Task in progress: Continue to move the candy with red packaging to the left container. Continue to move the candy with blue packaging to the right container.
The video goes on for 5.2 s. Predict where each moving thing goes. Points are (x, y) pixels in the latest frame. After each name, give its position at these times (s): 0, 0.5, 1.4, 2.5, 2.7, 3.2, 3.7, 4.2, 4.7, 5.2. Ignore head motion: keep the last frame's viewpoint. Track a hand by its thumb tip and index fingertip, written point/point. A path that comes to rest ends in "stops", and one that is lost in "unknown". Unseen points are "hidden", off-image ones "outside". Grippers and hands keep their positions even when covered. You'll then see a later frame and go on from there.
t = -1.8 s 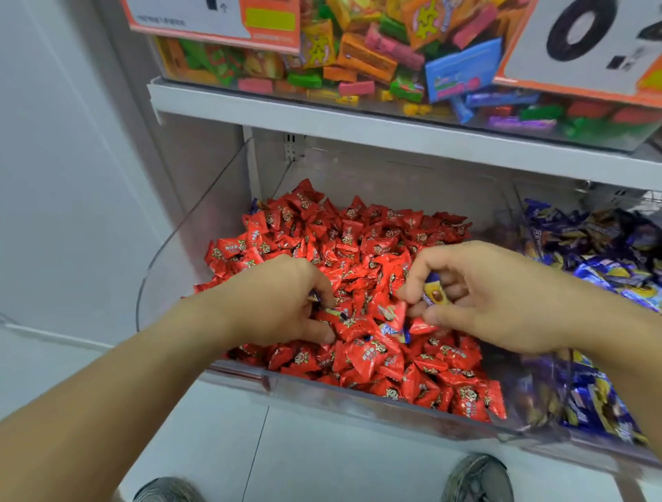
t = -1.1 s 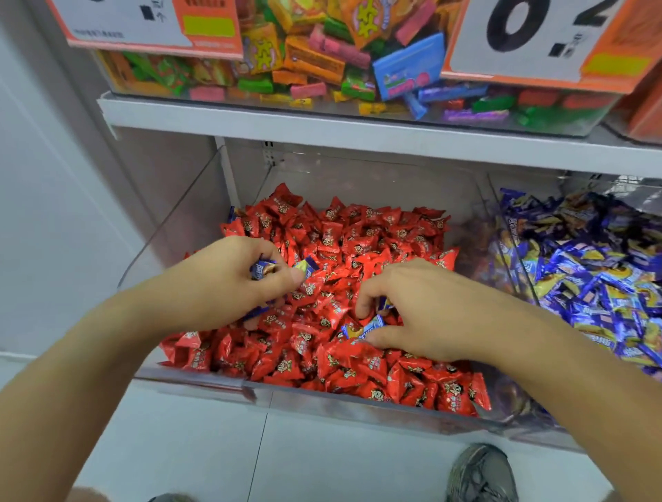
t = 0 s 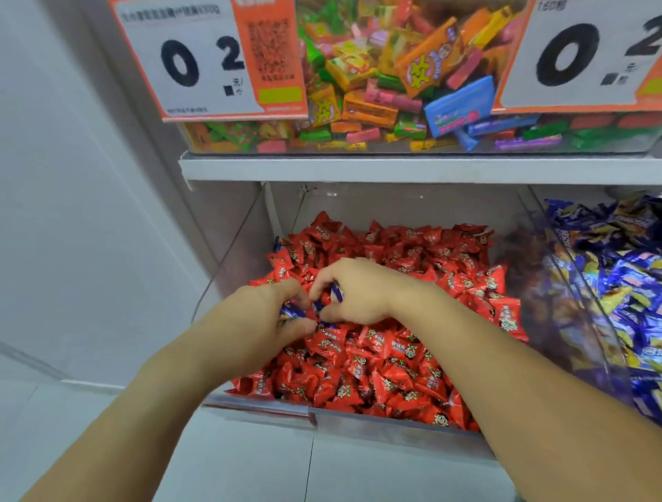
bunch of blue-wrapped candies: (293, 312) (287, 329) (340, 295) outside outside hidden hidden hidden hidden hidden
blue and yellow wrapped candy: (334, 295) (331, 293) (404, 285) outside hidden hidden hidden hidden hidden hidden
blue and yellow wrapped candy: hidden hidden hidden hidden hidden hidden hidden (304, 306) (311, 311) (317, 312)
blue and yellow wrapped candy: (277, 244) (277, 244) (277, 244) (277, 244) (277, 244) (277, 244) (277, 244) (277, 244) (294, 270) (359, 290)
left hand: (318, 317)/(313, 305) (311, 329)/(303, 325) (378, 315)/(355, 305) outside outside (422, 327)/(370, 303) (326, 345)/(292, 338) (331, 311)/(264, 264) (329, 324)/(297, 277) (319, 313)/(313, 303)
right hand: (319, 312)/(309, 299) (324, 324)/(299, 285) (363, 305)/(366, 296) outside outside outside/(630, 236) (284, 295)/(273, 276) (367, 326)/(325, 320) (311, 285)/(276, 274) (353, 296)/(349, 297)

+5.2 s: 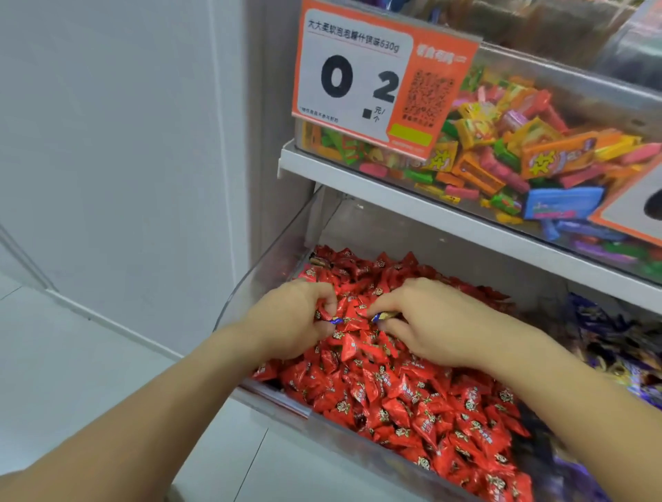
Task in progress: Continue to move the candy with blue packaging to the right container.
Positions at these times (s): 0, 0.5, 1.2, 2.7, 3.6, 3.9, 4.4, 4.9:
blue and yellow wrapped candy: (335, 321) (345, 306) (307, 315) (384, 339) hidden hidden hidden hidden
blue and yellow wrapped candy: (383, 316) (397, 288) hidden (429, 353) hidden hidden hidden hidden
left hand: (336, 323)/(334, 312) (337, 270)/(338, 290) (329, 306)/(328, 313) (403, 323)/(405, 335) (545, 397)/(535, 384) (343, 388)/(317, 356) (322, 333)/(330, 291) (312, 324)/(313, 318)
right hand: (375, 320)/(368, 318) (383, 294)/(381, 292) (371, 255)/(368, 243) (410, 350)/(384, 349) outside (423, 400)/(402, 374) (360, 309)/(343, 299) (323, 371)/(304, 335)

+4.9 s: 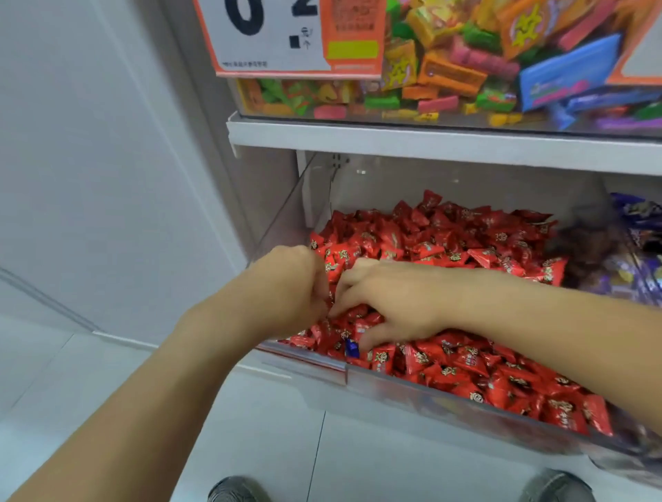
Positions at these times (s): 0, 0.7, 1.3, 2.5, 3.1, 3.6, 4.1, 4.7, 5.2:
bunch of blue-wrapped candies: (352, 349) (360, 351) (333, 294) (302, 300) (257, 310) (240, 322) (267, 333) (382, 318) (375, 338)
left hand: (326, 302)/(326, 296) (328, 336)/(340, 330) (337, 282)/(332, 285) (311, 244)/(316, 276) (268, 278)/(268, 295) (260, 295)/(257, 313) (288, 298)/(290, 290) (401, 305)/(401, 326) (394, 334)/(384, 348)
right hand: (351, 347)/(324, 315) (354, 342)/(358, 333) (350, 305)/(353, 298) (314, 278)/(312, 280) (334, 302)/(341, 302) (294, 326)/(290, 317) (310, 278)/(323, 264) (437, 397)/(396, 384) unknown

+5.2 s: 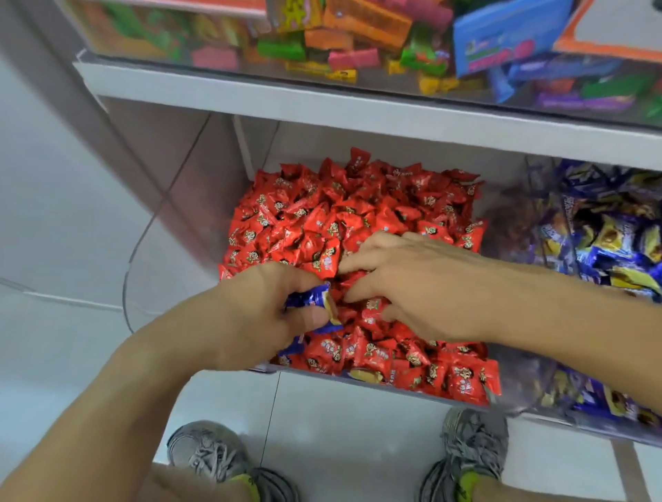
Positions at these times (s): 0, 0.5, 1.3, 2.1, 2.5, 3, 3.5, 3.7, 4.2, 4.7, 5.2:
bunch of blue-wrapped candies: (313, 308) (281, 286) outside hidden hidden hidden hidden hidden hidden hidden hidden
blue and yellow wrapped candy: (365, 376) (349, 349) outside hidden hidden hidden hidden hidden hidden hidden hidden
bunch of blue-wrapped candies: hidden hidden hidden hidden hidden (287, 229) (271, 238) (269, 240) (253, 259) (245, 251) (236, 255)
left hand: (328, 311)/(316, 326) (300, 276)/(276, 301) outside (349, 312)/(335, 247) (312, 330)/(303, 287) (303, 317)/(286, 250) (271, 276)/(271, 273) (275, 240)/(250, 208) (265, 247)/(244, 265) (254, 236)/(239, 258) (250, 225)/(257, 252)

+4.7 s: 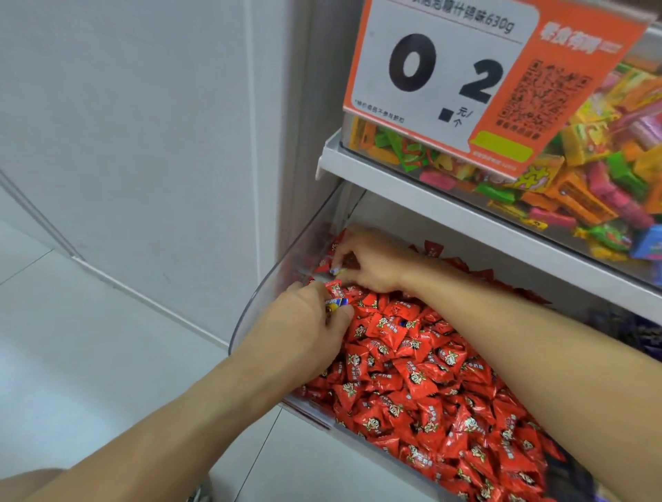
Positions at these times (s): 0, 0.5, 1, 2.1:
bunch of blue-wrapped candies: (336, 304) (341, 310) (388, 331) (376, 274)
left hand: (350, 294)/(327, 308) (364, 289)/(358, 313) (391, 334)/(410, 317) (400, 249)/(385, 279)
right hand: (338, 274)/(336, 265) (389, 343)/(378, 313) (426, 351)/(422, 331) (381, 301)/(399, 275)

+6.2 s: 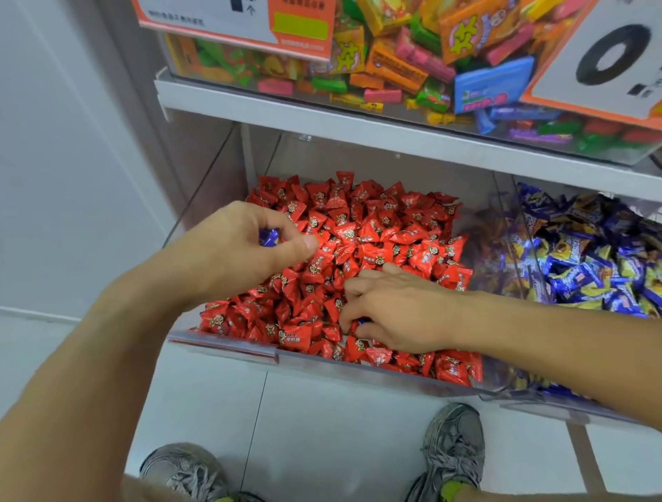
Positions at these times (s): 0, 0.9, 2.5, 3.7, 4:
bunch of blue-wrapped candies: (269, 238) (307, 266) (317, 267) (642, 276) hidden
blue and yellow wrapped candy: (362, 324) (349, 285) hidden hidden hidden
left hand: (325, 241)/(304, 265) (345, 298)/(330, 258) (353, 270)/(330, 276) (653, 245)/(628, 240) (533, 247)/(546, 225)
right hand: (347, 328)/(336, 326) (353, 285)/(350, 259) (341, 340)/(322, 277) (637, 280)/(651, 233) outside

